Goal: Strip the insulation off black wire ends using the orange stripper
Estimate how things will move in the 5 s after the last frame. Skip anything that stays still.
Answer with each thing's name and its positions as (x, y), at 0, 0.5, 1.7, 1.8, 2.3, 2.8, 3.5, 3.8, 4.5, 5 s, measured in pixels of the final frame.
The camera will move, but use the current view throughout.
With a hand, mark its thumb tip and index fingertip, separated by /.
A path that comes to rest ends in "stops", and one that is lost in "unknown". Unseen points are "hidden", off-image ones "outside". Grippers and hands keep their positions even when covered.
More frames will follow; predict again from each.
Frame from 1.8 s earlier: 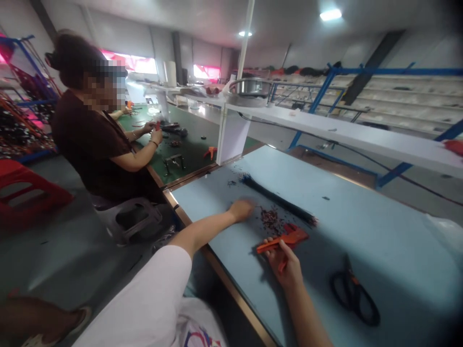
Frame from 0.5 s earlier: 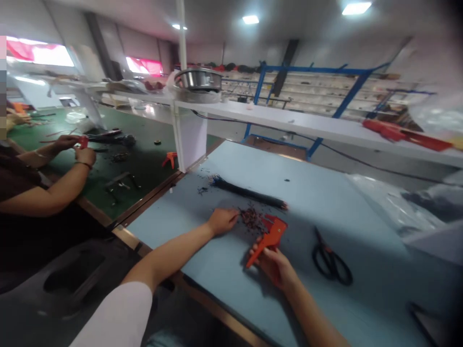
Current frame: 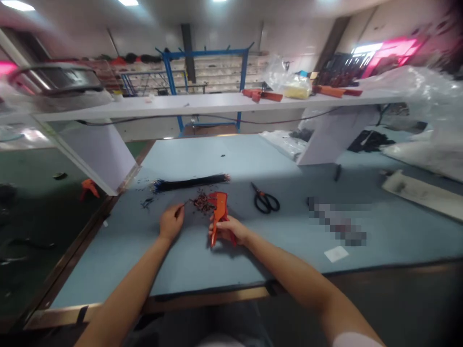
orange wire stripper: (219, 214) (212, 219) (214, 221) (215, 221) (215, 221) (214, 222) (219, 212) (213, 220) stops
single black wire: (179, 208) (171, 211) (177, 213) (178, 213) (179, 213) (181, 217) (179, 214) (181, 215) (184, 217) (185, 217)
left hand: (183, 209)/(185, 206) (182, 209)/(186, 207) (186, 216)/(193, 211) (186, 216)/(193, 211) (189, 217)/(193, 211) (191, 216)/(194, 215) (185, 210)/(186, 211) (190, 214)/(192, 213) (193, 216)/(195, 216) (193, 217)/(195, 216)
right hand: (217, 226)/(213, 220) (211, 228)/(207, 226) (213, 233)/(209, 236) (214, 233)/(209, 237) (212, 231)/(212, 236) (210, 227)/(215, 237) (220, 215)/(217, 221) (215, 227)/(210, 233) stops

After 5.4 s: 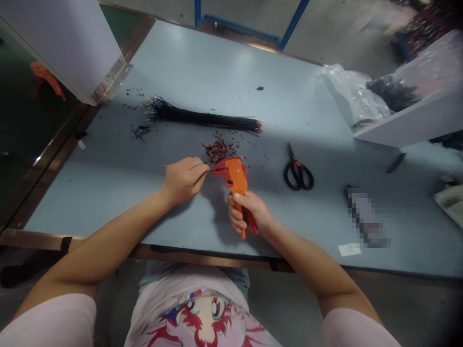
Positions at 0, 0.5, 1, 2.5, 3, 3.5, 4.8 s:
orange wire stripper: (239, 187) (258, 173) (242, 176) (235, 190) (237, 189) (238, 187) (237, 184)
single black wire: (195, 170) (175, 154) (182, 161) (196, 169) (196, 171) (197, 172) (200, 175)
left hand: (205, 172)/(208, 171) (186, 153)/(189, 154) (192, 157)/(194, 158) (205, 173)/(209, 171) (206, 173)/(210, 172) (208, 173)/(210, 174) (212, 174)/(214, 176)
right hand: (233, 195)/(235, 206) (254, 177)/(247, 183) (239, 193)/(231, 182) (236, 206)/(224, 202) (234, 200)/(228, 202) (232, 193)/(235, 206) (237, 198)/(226, 194)

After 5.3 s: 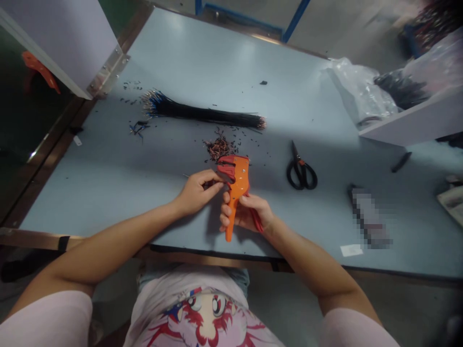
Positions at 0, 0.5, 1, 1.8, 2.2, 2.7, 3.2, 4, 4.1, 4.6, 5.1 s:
orange wire stripper: (239, 187) (238, 187) (238, 187) (237, 186) (238, 186) (246, 174) (226, 198) (252, 173) (251, 174) (236, 183) (234, 185)
single black wire: (207, 183) (206, 181) (206, 182) (206, 183) (207, 183) (201, 175) (183, 159) (191, 163) (188, 159) (190, 162) (196, 169)
left hand: (222, 184)/(226, 185) (222, 182)/(227, 182) (224, 183)/(229, 182) (226, 184)/(228, 186) (226, 184)/(229, 184) (214, 175)/(218, 175) (196, 161)/(199, 159) (203, 167)/(207, 166) (197, 158)/(201, 155) (200, 163)/(203, 163) (205, 168)/(207, 167)
right hand: (240, 198)/(228, 200) (245, 198)/(229, 201) (240, 196)/(231, 202) (234, 191)/(233, 201) (234, 188)/(232, 202) (250, 171)/(239, 180) (234, 211)/(220, 213) (247, 188)/(239, 179) (245, 190)/(237, 182) (234, 198)/(226, 191) (232, 202)/(224, 194)

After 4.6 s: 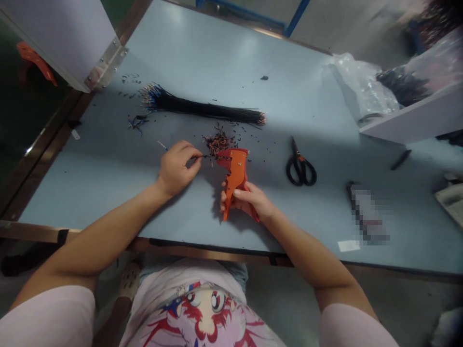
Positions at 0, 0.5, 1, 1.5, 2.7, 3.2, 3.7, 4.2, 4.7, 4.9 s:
orange wire stripper: (236, 178) (234, 180) (232, 181) (234, 181) (239, 175) (235, 180) (236, 182) (237, 181) (265, 163) (251, 169)
single black wire: (190, 157) (196, 164) (195, 165) (195, 164) (193, 162) (197, 165) (199, 167) (199, 168) (180, 150) (180, 151)
left hand: (199, 158)/(202, 158) (205, 163)/(207, 162) (205, 165)/(209, 165) (205, 165)/(208, 164) (203, 160)/(206, 161) (207, 165)/(209, 166) (208, 166)/(209, 168) (207, 167)/(208, 168) (194, 151)/(195, 152) (192, 147)/(192, 149)
right hand: (233, 193)/(225, 186) (231, 196)/(223, 189) (230, 195)/(222, 196) (231, 193)/(224, 195) (241, 181)/(231, 186) (235, 191)/(226, 193) (233, 191)/(227, 197) (233, 189)/(232, 199) (258, 169)/(252, 177) (253, 177)/(242, 177)

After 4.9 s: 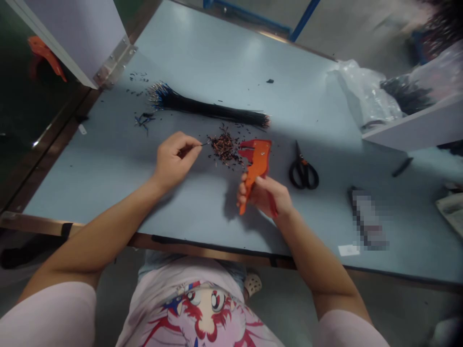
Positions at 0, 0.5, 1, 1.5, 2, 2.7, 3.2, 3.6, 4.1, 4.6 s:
orange wire stripper: (256, 170) (246, 175) (242, 181) (240, 184) (243, 185) (246, 183) (243, 184) (253, 174) (242, 181) (241, 184)
single black wire: (187, 149) (193, 154) (198, 163) (203, 169) (202, 169) (203, 172) (203, 169) (195, 162) (205, 167) (203, 167)
left hand: (199, 145)/(199, 148) (206, 154)/(207, 156) (210, 162)/(212, 163) (212, 167)/(215, 167) (213, 168)/(215, 170) (215, 169)/(215, 172) (215, 167)/(216, 168) (209, 160)/(210, 161) (216, 167)/(218, 168) (215, 166)/(216, 168)
right hand: (258, 178)/(247, 178) (244, 192)/(234, 185) (240, 200)/(230, 193) (238, 199)/(227, 197) (238, 198)/(231, 201) (239, 195)/(243, 209) (240, 198)/(230, 201) (251, 182)/(242, 183) (239, 197)/(231, 191) (240, 202)/(228, 199)

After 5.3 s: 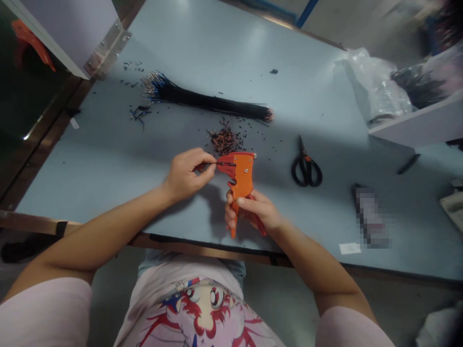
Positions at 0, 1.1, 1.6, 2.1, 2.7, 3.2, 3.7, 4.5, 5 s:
orange wire stripper: (242, 184) (248, 175) (242, 183) (244, 184) (265, 170) (252, 171) (239, 181) (244, 182) (245, 184)
single black wire: (203, 166) (194, 156) (203, 163) (203, 165) (196, 160) (205, 172) (195, 153) (212, 177) (213, 179)
left hand: (214, 165)/(215, 167) (208, 156)/(212, 157) (214, 163)/(216, 164) (214, 164)/(215, 168) (208, 160)/(209, 163) (212, 172)/(214, 172) (207, 153)/(208, 155) (228, 179)/(228, 181) (231, 182)/(233, 182)
right hand: (236, 200)/(230, 202) (246, 191)/(235, 189) (243, 201)/(230, 199) (239, 196)/(232, 202) (261, 173)/(255, 185) (254, 175)/(241, 180) (240, 197)/(230, 193) (246, 197)/(232, 197) (246, 192)/(238, 201)

